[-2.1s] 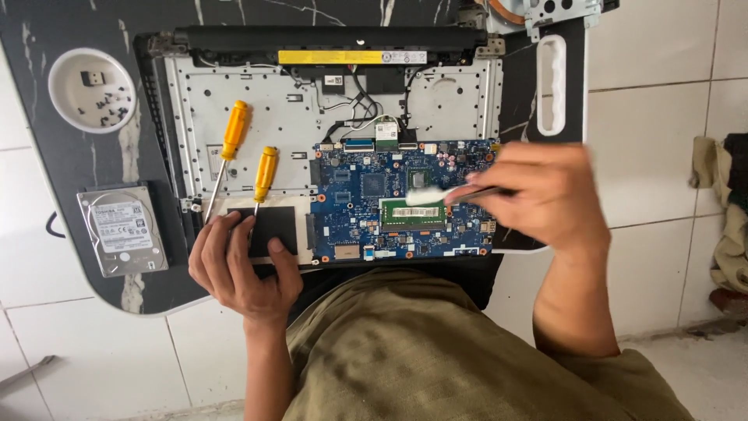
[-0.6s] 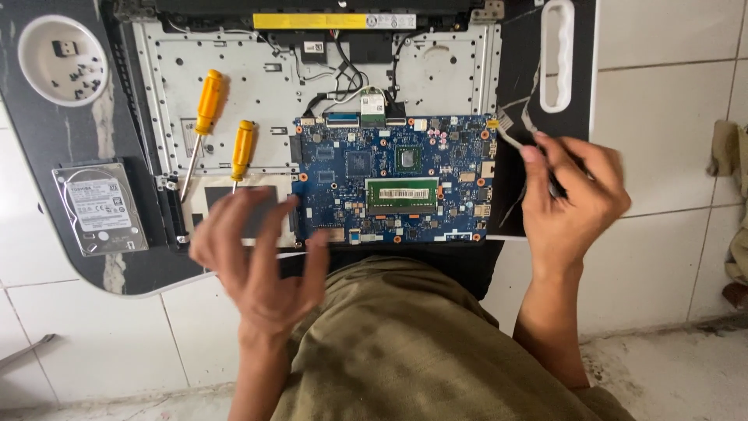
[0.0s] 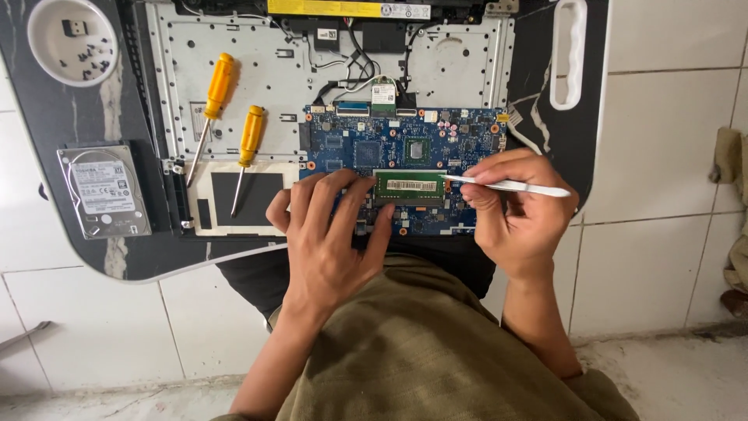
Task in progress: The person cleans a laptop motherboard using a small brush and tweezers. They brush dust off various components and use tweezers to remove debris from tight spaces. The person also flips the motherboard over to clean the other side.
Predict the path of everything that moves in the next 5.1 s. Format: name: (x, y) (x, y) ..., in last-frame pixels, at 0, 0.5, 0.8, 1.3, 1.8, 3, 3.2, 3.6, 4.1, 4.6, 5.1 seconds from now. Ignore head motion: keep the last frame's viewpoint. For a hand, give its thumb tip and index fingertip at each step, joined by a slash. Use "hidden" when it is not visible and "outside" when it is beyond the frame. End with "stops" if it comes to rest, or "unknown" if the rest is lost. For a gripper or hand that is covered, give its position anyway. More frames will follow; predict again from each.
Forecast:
metal tweezers: (510, 185) (505, 178) (500, 186) (506, 183) (432, 181) (419, 168) (412, 172) (434, 168) (490, 170) (631, 111) hidden
green RAM module: (409, 186) (409, 186) (409, 186) (409, 186) (409, 186) (409, 186) (409, 186) (409, 186) (419, 196) (509, 108) hidden
left hand: (387, 202)/(373, 186) (393, 202)/(383, 175) (393, 204)/(388, 173) (396, 207)/(374, 165) (388, 205)/(369, 178) (386, 204)/(346, 177) (385, 204)/(346, 176) (388, 204)/(354, 169) (385, 199)/(385, 182) (369, 196)/(349, 169) (380, 232)/(345, 187)
right hand: (474, 182)/(487, 179) (468, 174)/(482, 180) (472, 177)/(480, 187) (468, 181)/(485, 181) (401, 178)/(411, 184) (388, 166)/(399, 175) (392, 162)/(395, 178) (391, 173)/(400, 182) (446, 175)/(485, 202) (558, 103)/(592, 124) outside

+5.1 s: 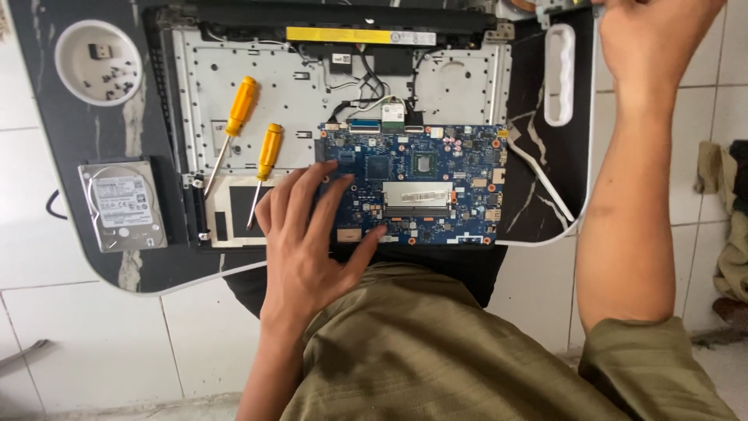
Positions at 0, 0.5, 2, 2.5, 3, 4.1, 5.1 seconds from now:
white toothbrush: (539, 172) (539, 172) (448, 227) (430, 209) (464, 214) (516, 183) (480, 208)
metal tweezers: hidden hidden (498, 244) (470, 234) (512, 237) (559, 214) (528, 225)
left hand: (384, 223)/(352, 180) (394, 202)/(390, 183) (407, 219)/(365, 173) (407, 218)/(348, 168) (409, 219)/(359, 164) (412, 126)/(434, 132) (311, 305)/(289, 307)
right hand: outside (599, 10)/(641, 57) (454, 235)/(474, 237) (445, 220)/(461, 225) (481, 220)/(494, 226) (529, 188)/(546, 207) (494, 209)/(505, 212)

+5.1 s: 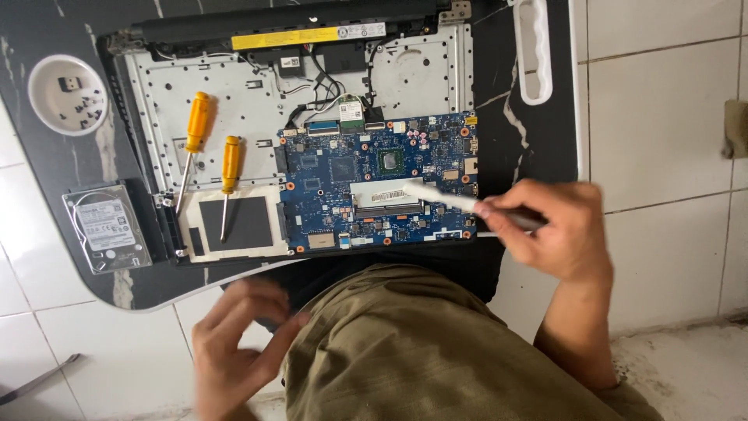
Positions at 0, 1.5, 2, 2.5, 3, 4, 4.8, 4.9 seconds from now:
white toothbrush: (470, 205) (462, 218) (399, 248) (542, 147) (367, 245) (542, 152) (466, 133) (496, 114)
metal tweezers: (521, 219) (509, 234) (429, 264) (596, 178) (384, 262) (585, 190) (518, 162) (547, 151)
left hand: (305, 315)/(284, 318) (349, 250)/(269, 209) (342, 246)/(276, 210) (348, 245)/(282, 210) (344, 246)/(277, 210) (330, 237)/(284, 208) (325, 232)/(287, 206) (323, 232)/(288, 206)
right hand: (484, 205)/(496, 207) (482, 217)/(489, 216) (410, 253)/(421, 251) (555, 150)/(575, 166) (368, 255)/(381, 254) (548, 160)/(563, 180) (479, 138)/(497, 154) (512, 118)/(523, 139)

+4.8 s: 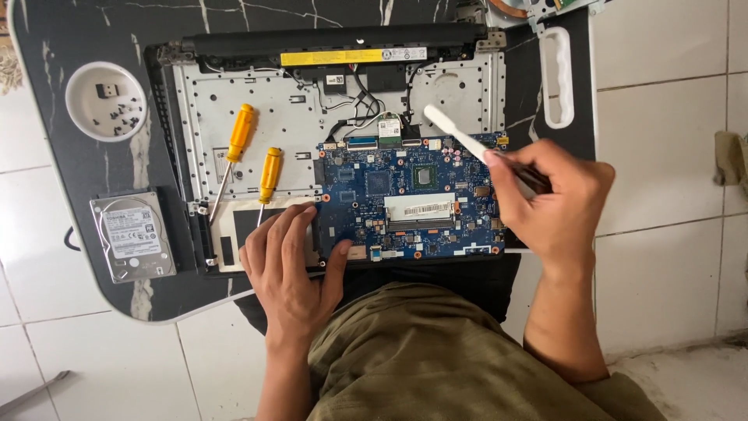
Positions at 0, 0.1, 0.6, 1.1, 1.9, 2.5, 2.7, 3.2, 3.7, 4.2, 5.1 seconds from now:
white toothbrush: (479, 150) (506, 133) (473, 120) (474, 136) (555, 124) (546, 144) (541, 165) (550, 156) stops
metal tweezers: (528, 177) (554, 168) (519, 149) (519, 167) (596, 159) (582, 174) (563, 193) (617, 83) (464, 80) (470, 101) (463, 103)
left hand: (346, 239)/(311, 213) (344, 239)/(311, 213) (339, 238)/(311, 214) (338, 237)/(314, 214) (340, 239)/(319, 216) (340, 240)/(318, 214) (344, 242)/(318, 215) (384, 221)/(347, 174) (401, 229)/(347, 162) (397, 219)/(348, 163) (394, 217)/(348, 164)
right hand: (493, 154)/(508, 169) (522, 136)/(531, 156) (493, 118)/(505, 145) (485, 141)/(504, 164) (560, 127)/(568, 154) (559, 143)/(574, 169) (548, 165)/(562, 188) (582, 95)/(552, 110) (419, 106)/(437, 97) (422, 120)/(446, 108) (415, 127)/(448, 111)

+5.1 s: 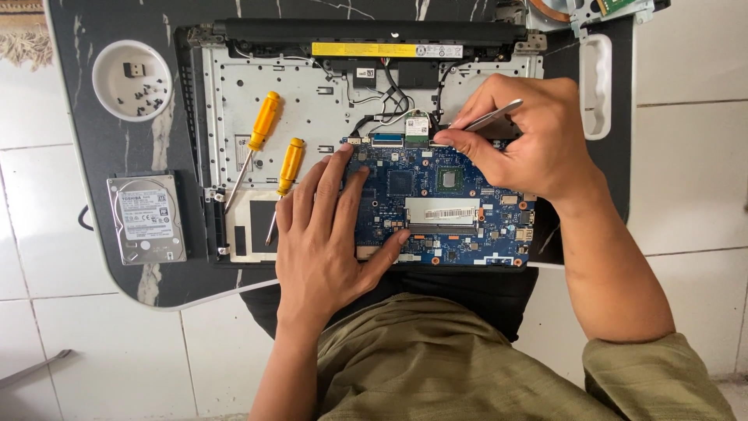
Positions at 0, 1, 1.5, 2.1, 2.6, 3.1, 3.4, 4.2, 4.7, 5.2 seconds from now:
metal tweezers: (482, 120) (472, 79) (466, 78) (467, 81) (478, 82) (517, 59) (528, 59) hidden hidden (605, 221)
left hand: (405, 227)/(364, 172) (425, 255)/(364, 170) (441, 270)/(359, 173) (441, 271)/(357, 172) (433, 245)/(378, 169) (419, 144)/(435, 151) (425, 143)/(428, 152) (388, 266)/(324, 138) (379, 263)/(331, 139) (369, 261)/(329, 175)
right hand: (433, 140)/(466, 127) (432, 105)/(451, 106) (440, 106)/(449, 107) (450, 106)/(451, 113) (431, 107)/(450, 108) (469, 75)/(488, 78) (483, 68)/(504, 68) (490, 289)/(522, 201) (487, 282)/(531, 199) (512, 272)/(583, 229)

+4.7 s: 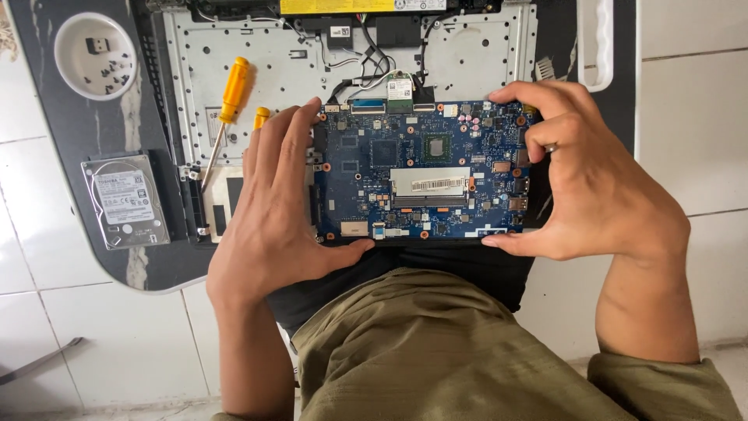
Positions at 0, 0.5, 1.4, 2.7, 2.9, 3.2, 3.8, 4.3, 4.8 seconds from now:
metal tweezers: hidden (618, 182) (619, 207) (604, 205) (610, 206) (601, 206) (594, 207) (599, 208) (597, 190)
blue laptop motherboard: (423, 172) (426, 166) (442, 165) (421, 162) (422, 160) stops
left hand: (375, 237)/(316, 103) (365, 235)/(316, 144) (371, 237)/(314, 179) (362, 231)/(298, 180) (362, 231)/(301, 181) (364, 230)/(305, 182) (361, 228)/(299, 178) (362, 228)/(300, 182) (370, 229)/(298, 142)
right hand: (491, 254)/(537, 163) (517, 242)/(593, 192) (525, 235)/(593, 219) (522, 232)/(582, 213) (524, 229)/(583, 213) (523, 227)/(578, 213) (522, 228)/(572, 218) (525, 230)/(578, 221) (513, 246)/(575, 204)

